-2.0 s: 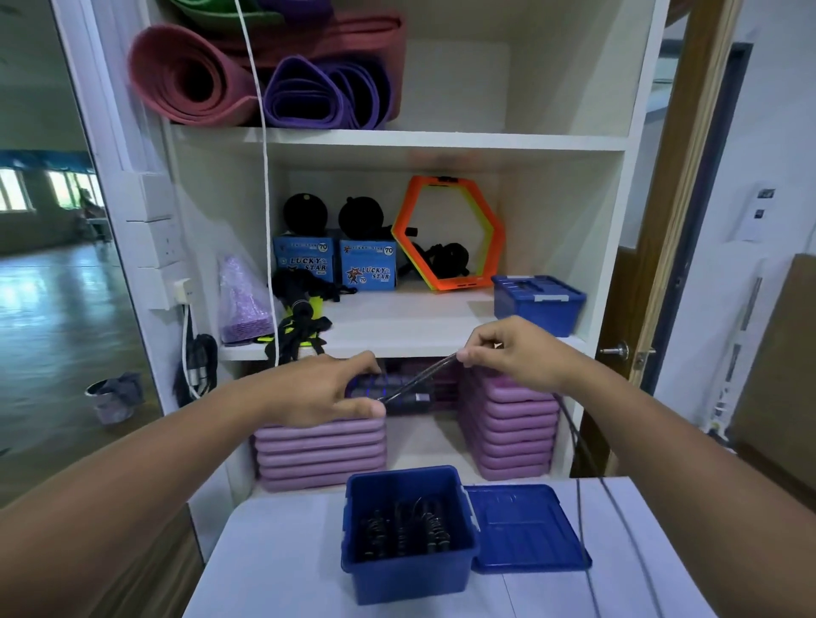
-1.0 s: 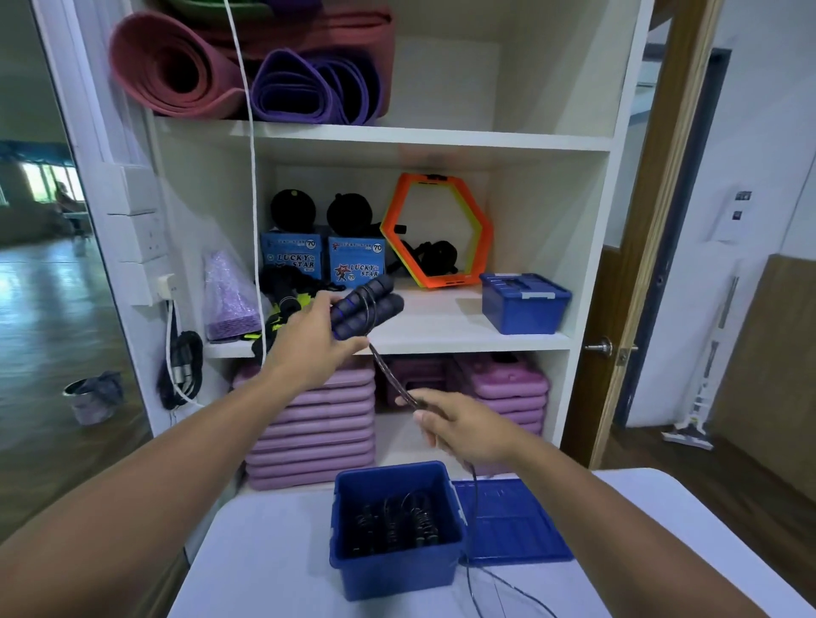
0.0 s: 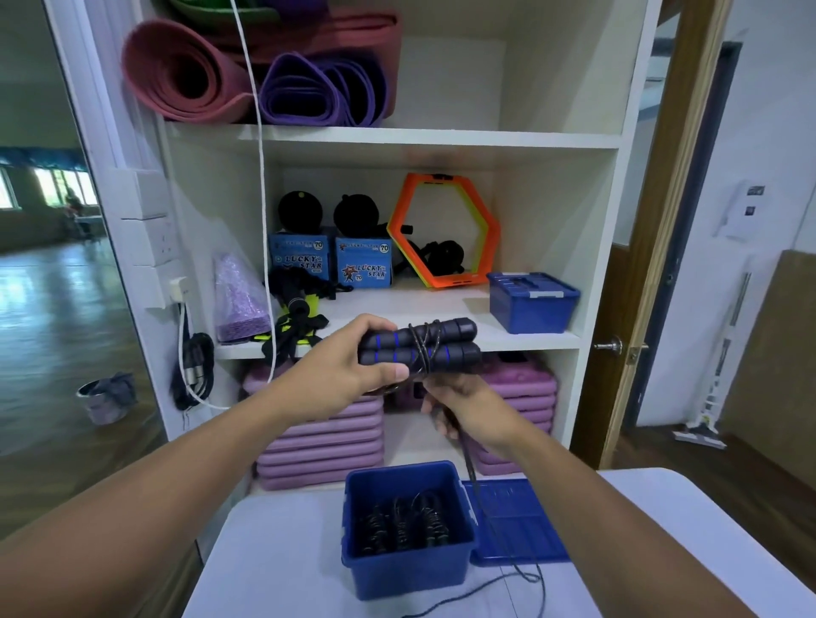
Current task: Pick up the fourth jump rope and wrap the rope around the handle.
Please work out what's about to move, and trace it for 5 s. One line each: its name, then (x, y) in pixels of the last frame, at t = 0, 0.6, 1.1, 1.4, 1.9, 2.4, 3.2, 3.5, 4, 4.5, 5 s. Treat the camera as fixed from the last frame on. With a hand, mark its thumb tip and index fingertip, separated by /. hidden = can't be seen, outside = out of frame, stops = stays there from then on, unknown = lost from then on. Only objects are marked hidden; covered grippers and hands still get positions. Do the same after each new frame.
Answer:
black jump rope with black and blue handles: (420, 348) (389, 361) (442, 403) (413, 341) (389, 367) (437, 403) (369, 365) (417, 397) (427, 362) (342, 324) (411, 397)
left hand: (406, 371)/(399, 336) (374, 384)/(366, 341) (406, 438)/(414, 372) (397, 372)/(401, 313) (372, 392)/(369, 345) (421, 441)/(404, 368) (363, 392)/(346, 350) (391, 416)/(393, 374) (392, 386)/(390, 336) (341, 346)/(323, 312) (399, 418)/(394, 368)
right hand: (425, 383)/(419, 396) (427, 363)/(422, 381) (437, 333)/(438, 343) (421, 381)/(410, 400) (421, 376)/(424, 389) (430, 343)/(431, 358) (402, 364)/(405, 365) (405, 332)/(417, 327) (436, 357)/(433, 356) (392, 402)/(403, 414) (391, 338)/(403, 337)

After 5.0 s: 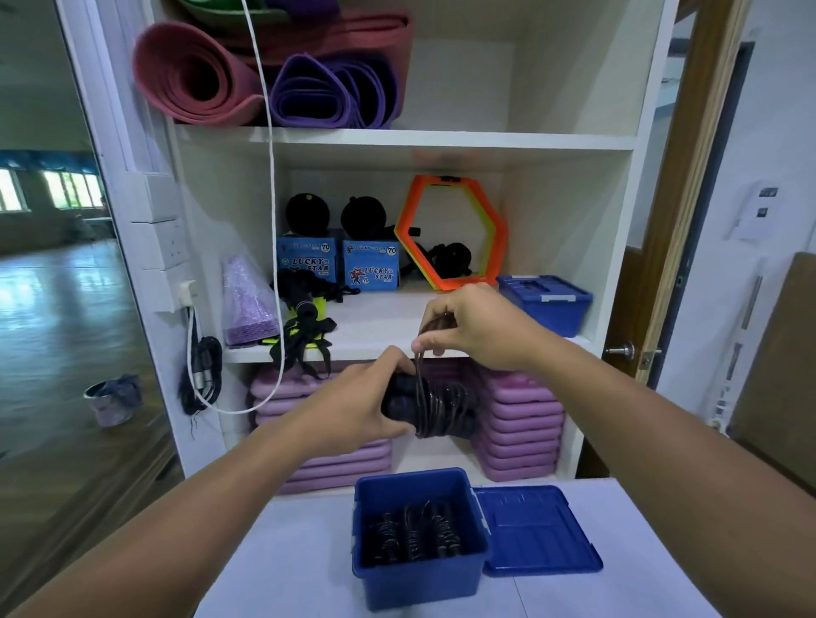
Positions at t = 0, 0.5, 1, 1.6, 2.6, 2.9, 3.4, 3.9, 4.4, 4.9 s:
black jump rope with black and blue handles: (430, 406) (451, 418) (428, 402) (403, 376) (399, 387) (400, 384) (388, 380) (396, 382) (388, 393) (388, 403)
left hand: (416, 428)/(411, 376) (434, 448)/(419, 378) (380, 400)/(398, 354) (428, 382)/(397, 328) (405, 394)/(398, 357) (407, 390)/(397, 348) (392, 381)/(382, 347) (401, 384)/(396, 355) (391, 394)/(386, 361) (394, 412)/(409, 352)
right hand: (409, 346)/(421, 344) (425, 364)/(444, 371) (427, 347)/(413, 366) (420, 337)/(399, 356) (415, 316)/(432, 323) (420, 314)/(431, 328) (421, 319)/(419, 329) (428, 316)/(428, 322) (428, 328)/(413, 329) (432, 339)/(422, 347)

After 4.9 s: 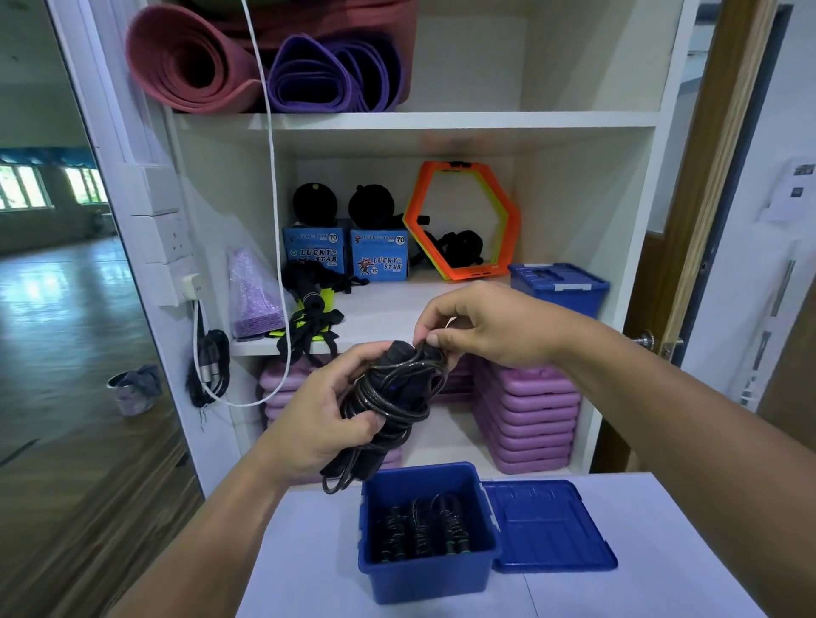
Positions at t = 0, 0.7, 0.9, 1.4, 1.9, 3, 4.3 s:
black jump rope with black and blue handles: (384, 404) (379, 406) (376, 408) (378, 367) (386, 379) (406, 378) (387, 409)
left hand: (389, 414)/(406, 350) (385, 409)/(397, 341) (383, 408)/(395, 343) (383, 363)/(383, 298) (389, 373)/(389, 344) (406, 377)/(390, 314) (389, 368)/(390, 361)
right hand: (431, 334)/(421, 344) (420, 343)/(408, 349) (418, 345)/(407, 351) (413, 317)/(395, 314) (408, 333)/(389, 338) (421, 330)/(416, 331) (401, 343)/(393, 350)

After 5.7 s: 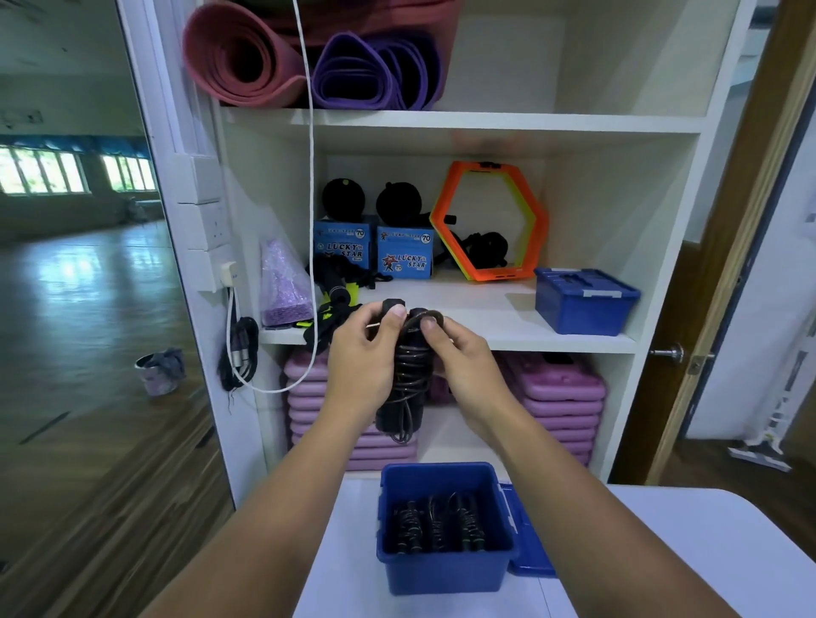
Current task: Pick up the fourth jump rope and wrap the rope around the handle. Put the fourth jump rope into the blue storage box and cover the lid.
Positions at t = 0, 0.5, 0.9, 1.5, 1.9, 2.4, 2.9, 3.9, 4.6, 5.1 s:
black jump rope with black and blue handles: (408, 370) (408, 353) (395, 347) (389, 345) (391, 343) (397, 342) (387, 356) (373, 420) (418, 450) (439, 507)
left hand: (399, 304)/(408, 314) (397, 289)/(405, 308) (389, 300)/(399, 304) (377, 309)/(391, 298) (422, 346)/(393, 308) (414, 367)/(404, 322) (400, 384)/(393, 332) (363, 380)/(371, 401) (395, 421)/(406, 435) (384, 501)/(388, 481)
right hand: (421, 320)/(404, 318) (423, 363)/(398, 379) (406, 357)/(389, 371) (410, 314)/(381, 346) (410, 316)/(387, 356) (420, 311)/(419, 322) (406, 336)/(407, 352) (383, 417)/(390, 411) (423, 442)/(423, 448) (439, 494)/(446, 504)

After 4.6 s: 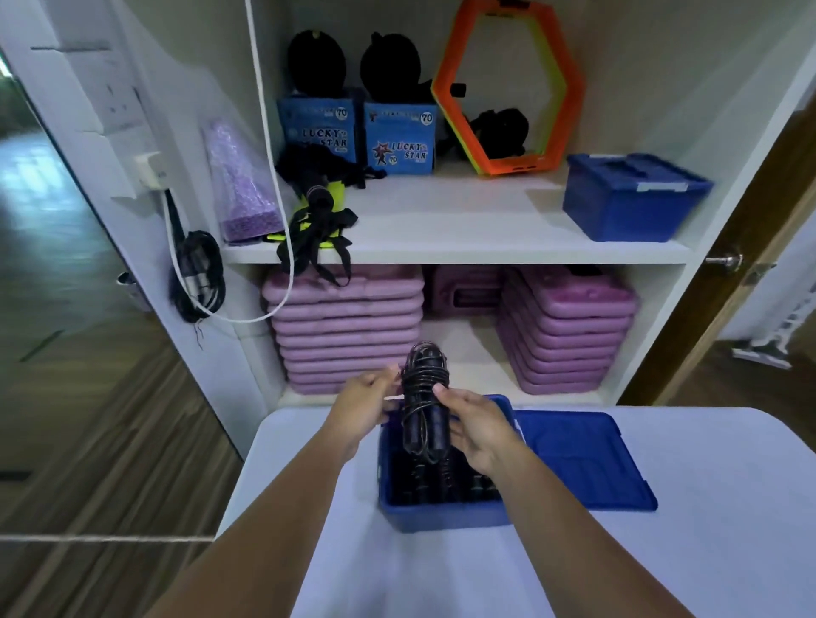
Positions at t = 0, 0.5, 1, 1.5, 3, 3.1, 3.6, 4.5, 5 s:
black jump rope with black and blue handles: (425, 400) (449, 449) (431, 453) (428, 460) (428, 460) (428, 460) (428, 460) (428, 460) hidden
blue plastic box lid: (581, 459) (581, 459) (581, 459) (581, 459) (573, 457) (570, 457) (620, 426) (456, 402) (439, 422)
left hand: (395, 366)/(410, 381) (385, 444)/(389, 420) (387, 444)/(383, 417) (391, 457)/(377, 433) (547, 482)/(527, 462) (540, 493)/(519, 471) (595, 418)/(570, 422) (386, 377)/(392, 373) (370, 410)/(368, 404)
right hand: (431, 390)/(430, 394) (448, 435)/(456, 443) (429, 439)/(443, 459) (479, 436)/(480, 441) (653, 496)/(639, 484) (652, 493)/(642, 480) (702, 439)/(692, 420) (545, 400)/(533, 387) (521, 415)/(516, 406)

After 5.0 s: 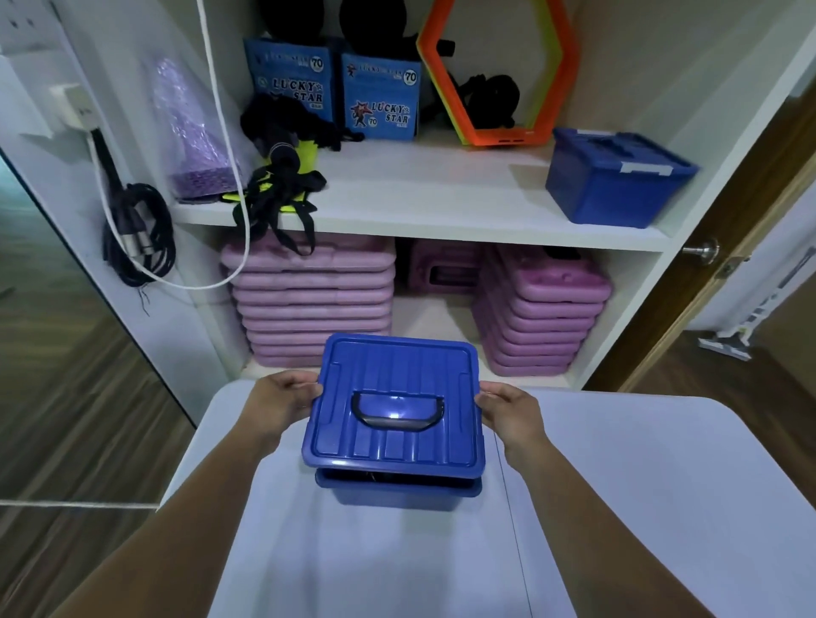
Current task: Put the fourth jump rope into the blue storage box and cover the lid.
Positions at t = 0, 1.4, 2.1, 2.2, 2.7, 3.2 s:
blue plastic box lid: (396, 403) (402, 431) stops
left hand: (322, 389)/(322, 383) (334, 414)/(327, 422) (331, 413)/(337, 405) (335, 414)/(330, 405) (348, 417)/(334, 421) (344, 419)/(329, 434)
right hand: (480, 400)/(476, 390) (473, 424)/(476, 434) (480, 434)/(480, 426) (479, 434)/(476, 432) (462, 431)/(475, 435) (468, 427)/(475, 432)

